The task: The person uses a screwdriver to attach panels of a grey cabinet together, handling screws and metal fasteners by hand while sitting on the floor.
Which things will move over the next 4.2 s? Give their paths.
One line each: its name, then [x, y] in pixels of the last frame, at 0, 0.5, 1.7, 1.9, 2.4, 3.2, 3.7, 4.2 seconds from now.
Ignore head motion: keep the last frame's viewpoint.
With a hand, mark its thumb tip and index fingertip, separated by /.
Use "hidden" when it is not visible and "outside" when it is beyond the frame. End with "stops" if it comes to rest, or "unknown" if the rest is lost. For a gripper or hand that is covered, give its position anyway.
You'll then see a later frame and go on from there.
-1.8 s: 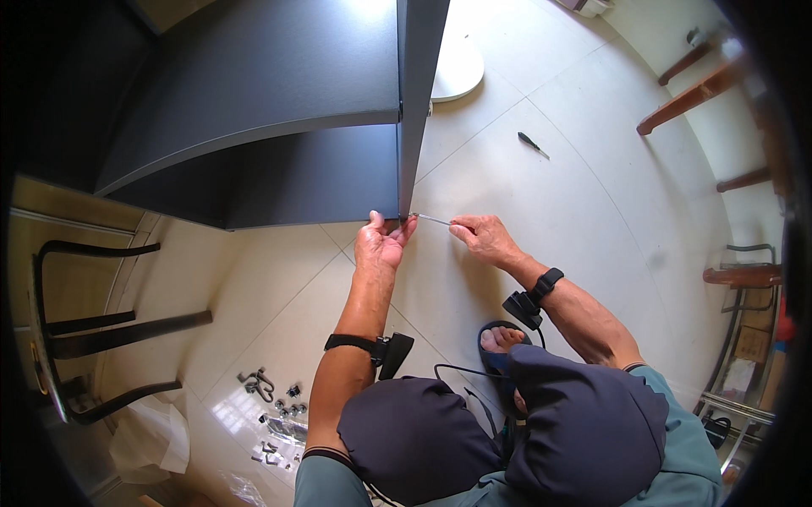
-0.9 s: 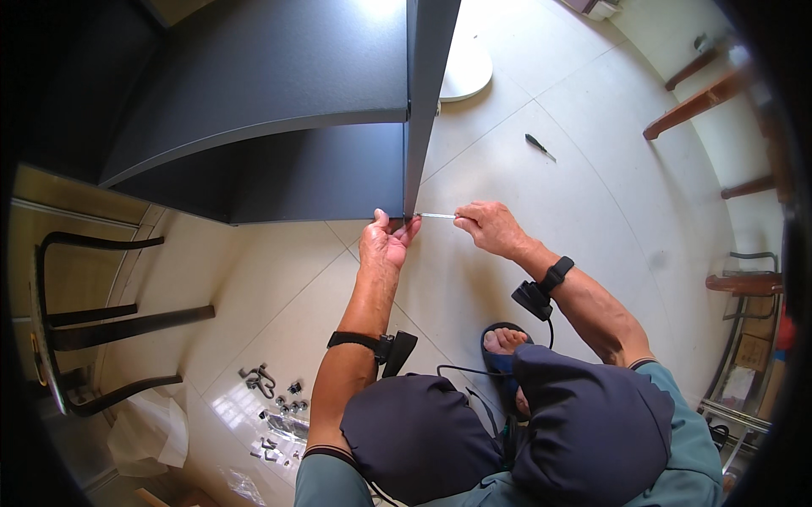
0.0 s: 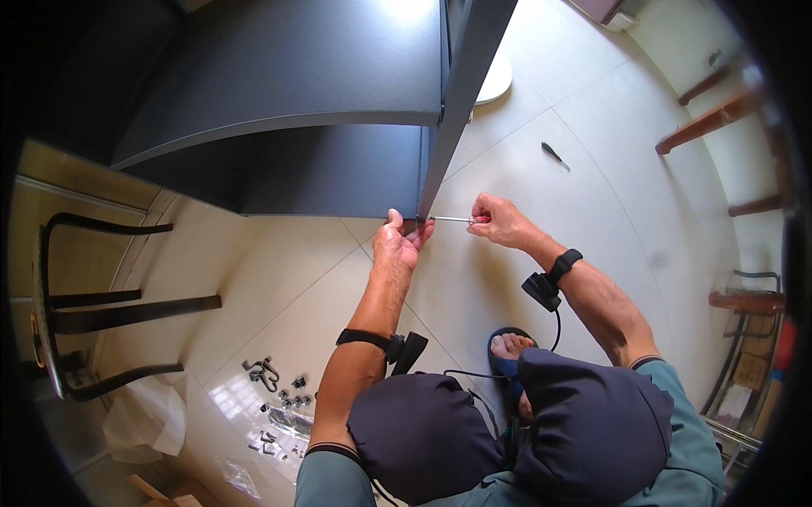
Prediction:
right hand: [468, 225]/[477, 222] [464, 221]/[473, 227] [460, 221]/[466, 222] [464, 239]/[473, 242] [471, 220]/[478, 224] [469, 225]/[473, 228] stops

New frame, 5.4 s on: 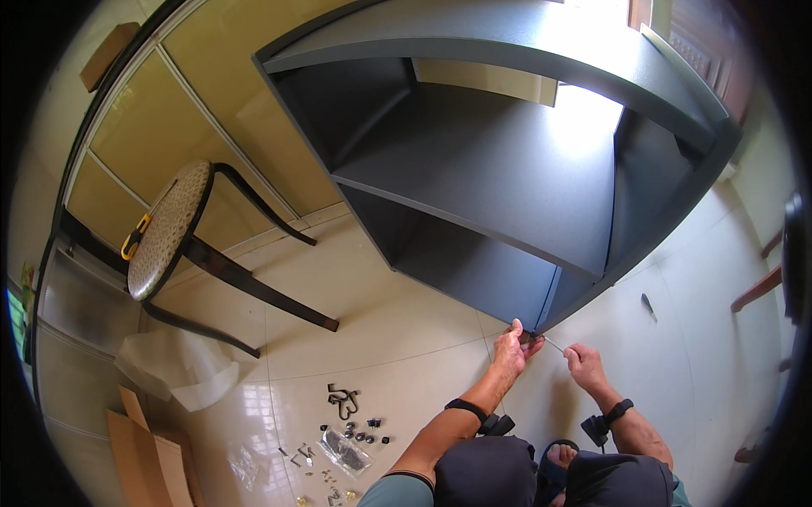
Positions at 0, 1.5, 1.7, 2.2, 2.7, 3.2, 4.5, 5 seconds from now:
left hand: [517, 318]/[524, 324] [512, 319]/[523, 322] [511, 317]/[521, 320] [510, 318]/[521, 322] [515, 318]/[525, 324] [515, 318]/[526, 324] [412, 449]/[418, 455] [378, 432]/[381, 433]
right hand: [570, 349]/[569, 355] [560, 347]/[561, 359] [561, 352]/[568, 350] [557, 350]/[561, 360] [562, 353]/[565, 362] [564, 351]/[564, 362] [573, 357]/[579, 365] [574, 356]/[581, 365]

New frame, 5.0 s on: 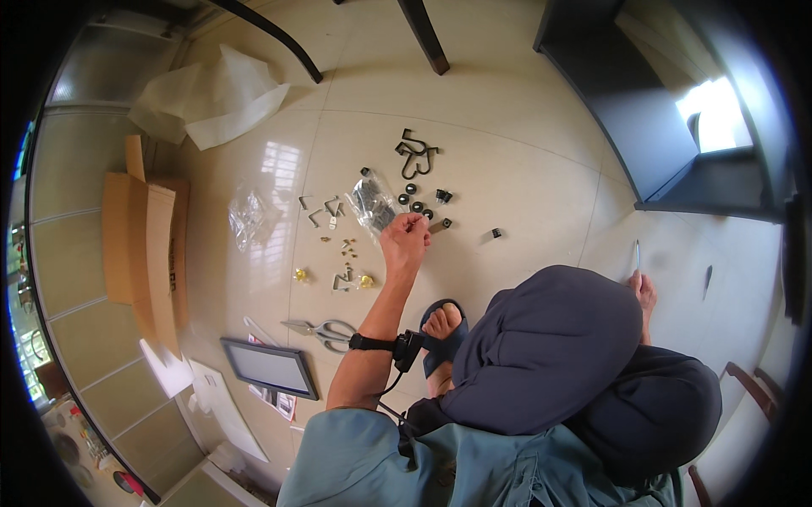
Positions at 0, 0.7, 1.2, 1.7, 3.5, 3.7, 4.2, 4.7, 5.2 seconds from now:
red-handled screwdriver: [637, 264] [639, 267] [639, 266] [637, 266] [565, 247] [559, 255] [558, 258] [560, 260] [586, 257]
left hand: [425, 218]/[425, 221] [416, 214]/[418, 217] [454, 234]/[453, 232] [440, 205]/[438, 200] [559, 275]/[556, 259] [558, 269]/[550, 250] [540, 265]/[537, 250] [552, 277]/[550, 269] [493, 221]/[491, 215]
right hand: [637, 271]/[634, 285] [639, 271]/[634, 284] [639, 273]/[634, 286] [638, 272]/[632, 285] [559, 263]/[562, 270] [557, 271]/[558, 275] [555, 275]/[556, 282] [559, 278]/[559, 284] [578, 267]/[576, 269]

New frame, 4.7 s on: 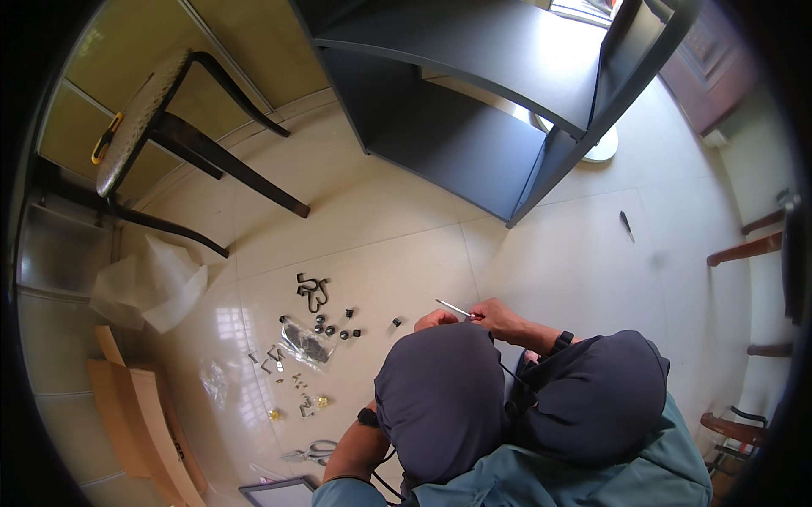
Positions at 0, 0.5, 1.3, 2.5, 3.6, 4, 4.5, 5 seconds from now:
red-handled screwdriver: [463, 312] [483, 296] [478, 251] [432, 268] [553, 222] [581, 96] [576, 113] [560, 155]
grey cabinet: [482, 82] [482, 82] [482, 82] [482, 82] [482, 82] [482, 82] [452, 49] [378, 80]
left hand: [461, 330]/[458, 324] [393, 313]/[390, 309] [370, 298]/[366, 291] [377, 200]/[368, 217] [473, 173]/[475, 166] [538, 190]/[517, 183] [512, 204]/[497, 206] [374, 231]/[371, 237]
right hand: [470, 326]/[473, 330] [480, 308]/[481, 310] [475, 274]/[474, 278] [436, 286]/[436, 292] [548, 234]/[545, 247] [578, 100]/[568, 105] [572, 110]/[561, 115] [558, 168]/[544, 177]

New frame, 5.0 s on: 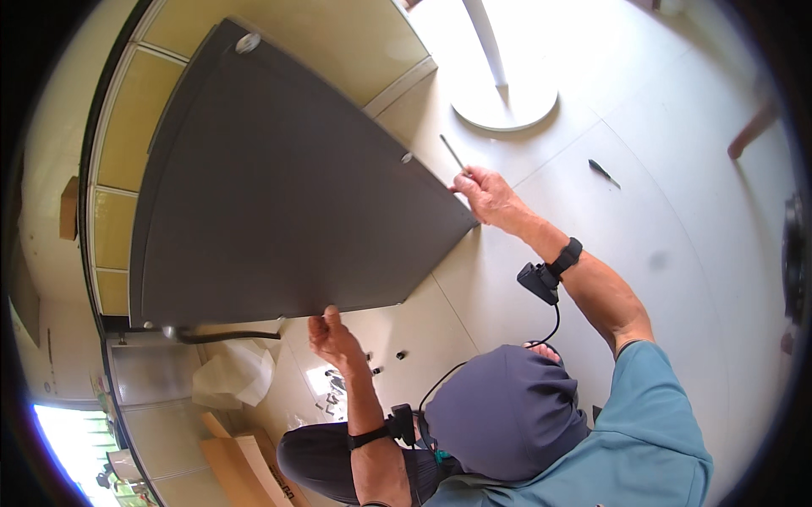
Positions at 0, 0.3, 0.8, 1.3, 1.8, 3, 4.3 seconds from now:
red-handled screwdriver: [459, 162] [458, 183] [472, 218] [527, 298] [514, 305] [496, 292] [493, 291]
grey cabinet: [285, 196] [288, 207] [274, 216] [338, 260] stops
small silver screw: hidden hidden hidden [491, 286] [493, 282] [483, 268] [483, 266]
left hand: [331, 307]/[334, 311] [321, 312]/[331, 321] [432, 315]/[442, 324] [485, 279]/[489, 274] [487, 274]/[492, 269] [481, 269]/[485, 271] [480, 269]/[482, 268]
right hand: [459, 179]/[457, 191] [459, 199]/[457, 212] [472, 231]/[475, 244] [529, 306]/[528, 312] [517, 315]/[520, 318] [500, 296]/[497, 314] [498, 294]/[497, 313]

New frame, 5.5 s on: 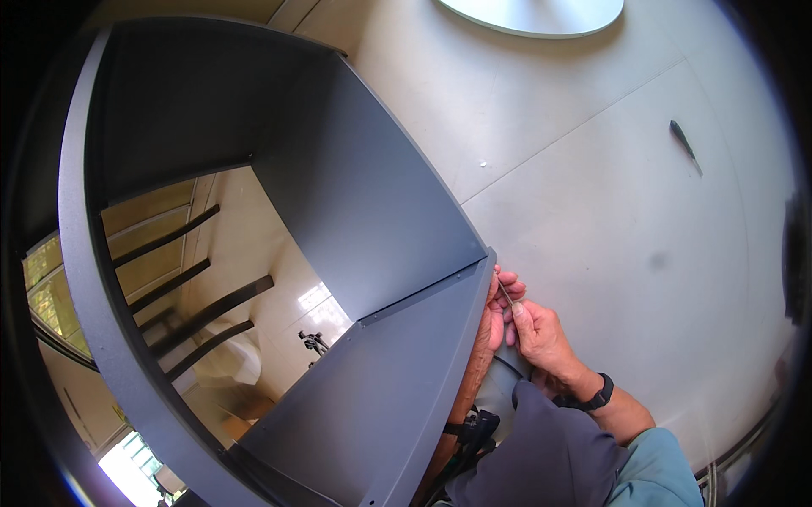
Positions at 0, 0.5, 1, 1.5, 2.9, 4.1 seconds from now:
red-handled screwdriver: [510, 300] [511, 300] [508, 297] [520, 304] [516, 280] [493, 257]
small silver screw: [496, 269] hidden hidden hidden hidden [460, 217]
left hand: [491, 274]/[495, 270] [489, 275]/[494, 272] [488, 270]/[497, 269] [490, 262]/[493, 258] [483, 241]/[488, 237] [455, 224]/[461, 219]
right hand: [516, 306]/[510, 324] [514, 305]/[510, 325] [511, 303]/[507, 323] [519, 315]/[521, 305] [531, 288]/[523, 292] [509, 267]/[502, 269]

